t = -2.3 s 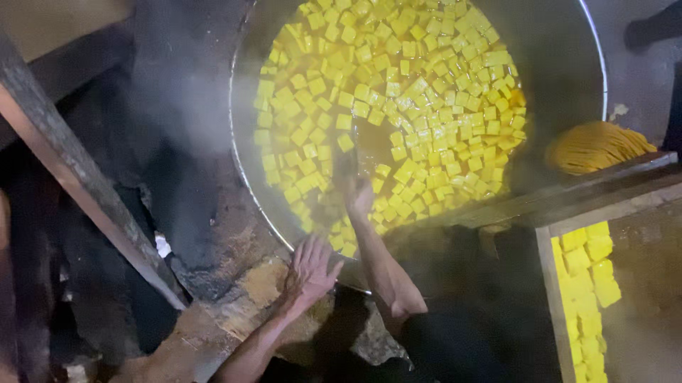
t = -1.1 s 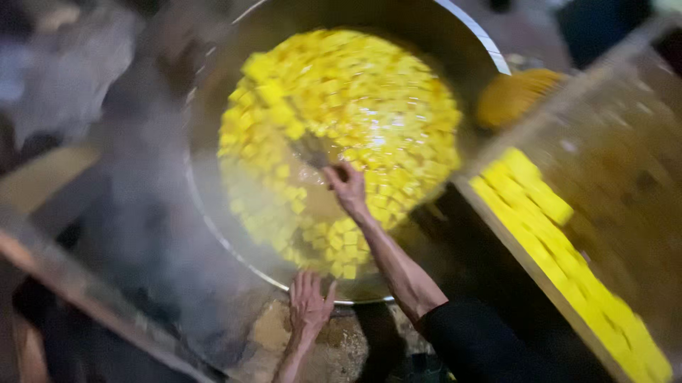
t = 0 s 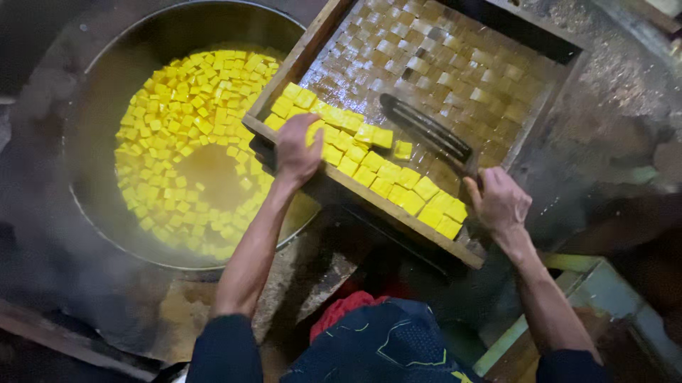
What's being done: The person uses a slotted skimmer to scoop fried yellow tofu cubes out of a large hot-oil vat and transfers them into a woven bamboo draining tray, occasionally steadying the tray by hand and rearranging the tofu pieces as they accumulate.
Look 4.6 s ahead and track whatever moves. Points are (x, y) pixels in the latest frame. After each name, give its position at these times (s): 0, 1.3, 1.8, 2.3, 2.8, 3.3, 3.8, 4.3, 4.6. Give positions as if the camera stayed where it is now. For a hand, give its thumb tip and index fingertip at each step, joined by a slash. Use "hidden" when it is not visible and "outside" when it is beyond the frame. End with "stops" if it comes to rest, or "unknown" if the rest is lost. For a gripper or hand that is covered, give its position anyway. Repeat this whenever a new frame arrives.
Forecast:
slotted metal skimmer: (432, 132) (243, 204) (193, 186) (208, 168) (217, 158) (257, 186) (208, 164) (210, 164) (198, 158)
row of yellow tofu cubes: hidden hidden (181, 177) (204, 152) (221, 143) (218, 150) (215, 156) (205, 153) (197, 148)
left hand: (321, 132)/(316, 117) (236, 251)/(226, 245) (249, 258)/(242, 251) (255, 260)/(249, 258) (255, 261)/(250, 258) (251, 256)/(243, 251) (255, 261)/(248, 257) stops
right hand: (465, 182)/(482, 179) (255, 206)/(274, 203) (213, 188)/(223, 189) (215, 175)/(229, 179) (233, 181)/(243, 177) (273, 199)/(285, 205) (221, 174)/(232, 171) (211, 167)/(223, 163) (215, 170)/(228, 168)

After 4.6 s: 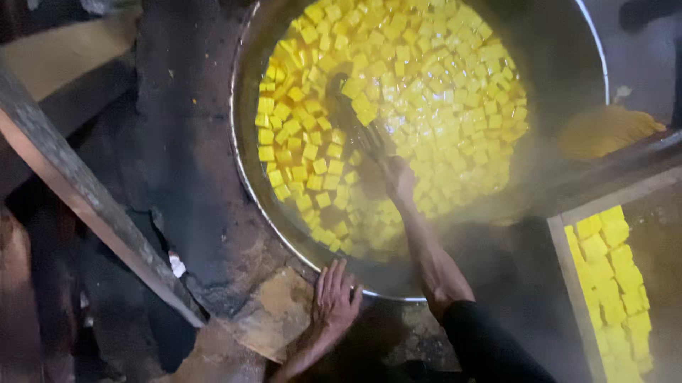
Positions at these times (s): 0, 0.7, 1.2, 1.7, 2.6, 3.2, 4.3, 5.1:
slotted metal skimmer: (364, 128) (364, 166) (368, 186) outside outside outside (411, 235) (409, 169)
row of yellow tofu cubes: (360, 103) (352, 142) (342, 122) (635, 337) outside outside hidden hidden
left hand: (359, 289)/(349, 276) (360, 287)/(348, 273) (332, 290)/(326, 274) (338, 284)/(330, 272) outside outside (373, 289)/(357, 266) (372, 294)/(357, 275)
right hand: (377, 158)/(385, 159) (378, 177)/(384, 173) (417, 258)/(414, 239) outside outside outside (423, 262)/(439, 261) (412, 187)/(421, 191)

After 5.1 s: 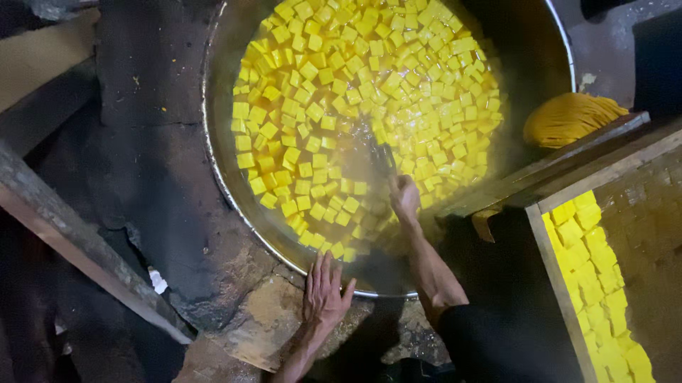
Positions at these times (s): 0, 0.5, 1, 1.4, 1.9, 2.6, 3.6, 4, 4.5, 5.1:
slotted metal skimmer: (382, 154) (369, 152) (357, 174) (377, 196) (375, 160) (493, 169) (647, 270) (617, 307) (644, 284) (672, 349)
row of yellow tofu cubes: (379, 130) (362, 122) (359, 173) (381, 198) (370, 149) (523, 181) (613, 235) (572, 229) (604, 234) (604, 234)
left hand: (353, 281)/(337, 264) (351, 281)/(337, 265) (351, 280)/(338, 266) (349, 279)/(339, 265) (348, 281)/(339, 266) (327, 273)/(319, 263) (563, 216)/(575, 205) (576, 205)/(569, 191) (522, 256)/(535, 241) (299, 253)/(297, 243)
right hand: (385, 171)/(395, 175) (375, 157)/(380, 162) (374, 211)/(376, 215) (391, 230)/(390, 232) (385, 182)/(396, 182) (532, 268)/(517, 259) (640, 335)/(649, 334) (626, 377)/(635, 371) (632, 346)/(649, 348) outside

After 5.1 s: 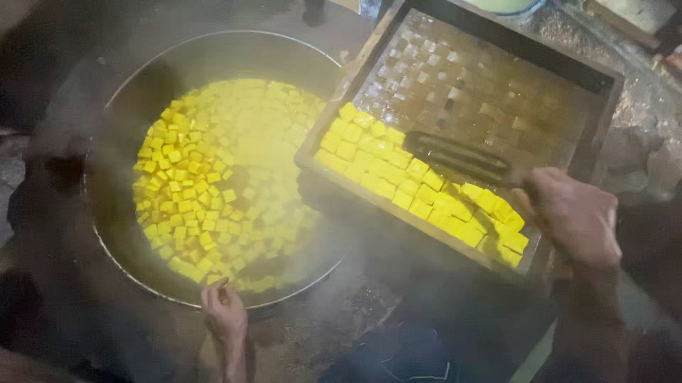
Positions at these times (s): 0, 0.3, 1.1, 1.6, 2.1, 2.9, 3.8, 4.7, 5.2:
slotted metal skimmer: (464, 159) (403, 113) (274, 211) (213, 183) (261, 203) (176, 208) (463, 160) (516, 157) (263, 235)
row of yellow tofu cubes: hidden hidden hidden (203, 170) (258, 203) (164, 204) (445, 155) (429, 166) hidden
left hand: (228, 288)/(224, 283) (232, 292)/(227, 289) (265, 284)/(245, 280) (274, 287)/(256, 284) (278, 288)/(254, 278) (275, 295)/(254, 290) (270, 250)/(265, 244) (358, 177)/(373, 152) (257, 295)/(244, 290)
right hand: (511, 192)/(528, 190) (454, 138)/(455, 135) (289, 221)/(302, 218) (220, 192)/(227, 192) (288, 216)/(299, 216) (229, 223)/(232, 219) (513, 194)/(524, 189) (545, 234)/(551, 228) (314, 253)/(316, 254)

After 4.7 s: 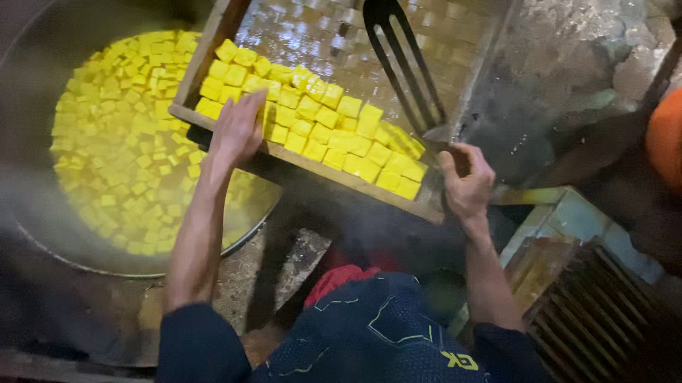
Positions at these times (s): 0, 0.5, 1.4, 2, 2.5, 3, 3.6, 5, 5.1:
slotted metal skimmer: (408, 72) (174, 194) (161, 175) (157, 165) (135, 143) (211, 184) (57, 158) (467, 107) (469, 108)
row of yellow tofu cubes: hidden hidden (146, 162) (153, 156) (128, 131) (211, 183) (42, 150) (414, 123) (414, 123)
left hand: (254, 119)/(264, 89) (186, 254)/(175, 251) (223, 252)/(211, 252) (216, 250)/(194, 247) (215, 253)/(197, 252) (221, 250)/(202, 248) (212, 265)/(192, 261) (322, 124)/(321, 115) (336, 116)/(334, 108)
right hand: (443, 153)/(452, 146) (229, 206)/(236, 207) (164, 179)/(179, 176) (169, 174)/(186, 181) (159, 162)/(172, 165) (226, 191)/(239, 185) (158, 176)/(164, 174) (510, 146)/(531, 139) (513, 148)/(534, 142)

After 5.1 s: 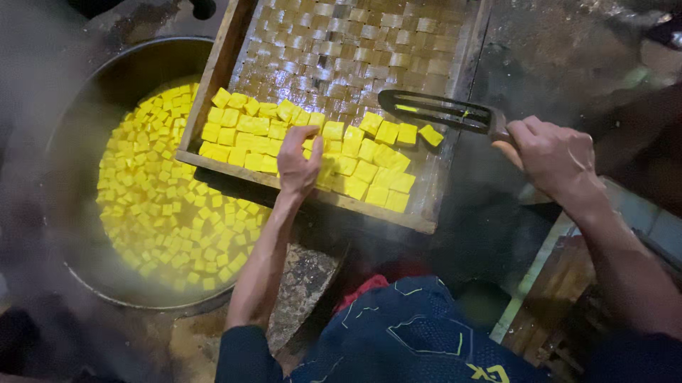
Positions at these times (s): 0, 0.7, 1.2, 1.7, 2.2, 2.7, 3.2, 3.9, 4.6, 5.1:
slotted metal skimmer: (444, 112) (442, 112) (466, 111) (423, 102) (366, 87) (530, 123) (517, 121) (207, 230) (188, 202) (195, 208)
row of yellow tofu cubes: (392, 131) (392, 131) (392, 131) (392, 131) (392, 131) (383, 125) (382, 121) (382, 121) hidden hidden
row of yellow tofu cubes: hidden hidden hidden hidden hidden hidden hidden hidden (171, 200) (190, 204)
left hand: (318, 138)/(315, 131) (358, 136)/(355, 128) (354, 125)/(361, 117) (335, 109)/(335, 100) (281, 155)/(281, 148) (426, 147)/(428, 132) (354, 120)/(359, 105) (217, 272)/(204, 271) (249, 266)/(236, 268) (252, 264)/(243, 265)
right hand: (495, 145)/(516, 136) (494, 148)/(514, 135) (529, 150)/(552, 142) (472, 137)/(490, 126) (416, 122)/(426, 108) (554, 200)/(563, 197) (543, 200)/(551, 197) (250, 230)/(261, 229) (195, 205)/(210, 201) (216, 215)/(228, 216)

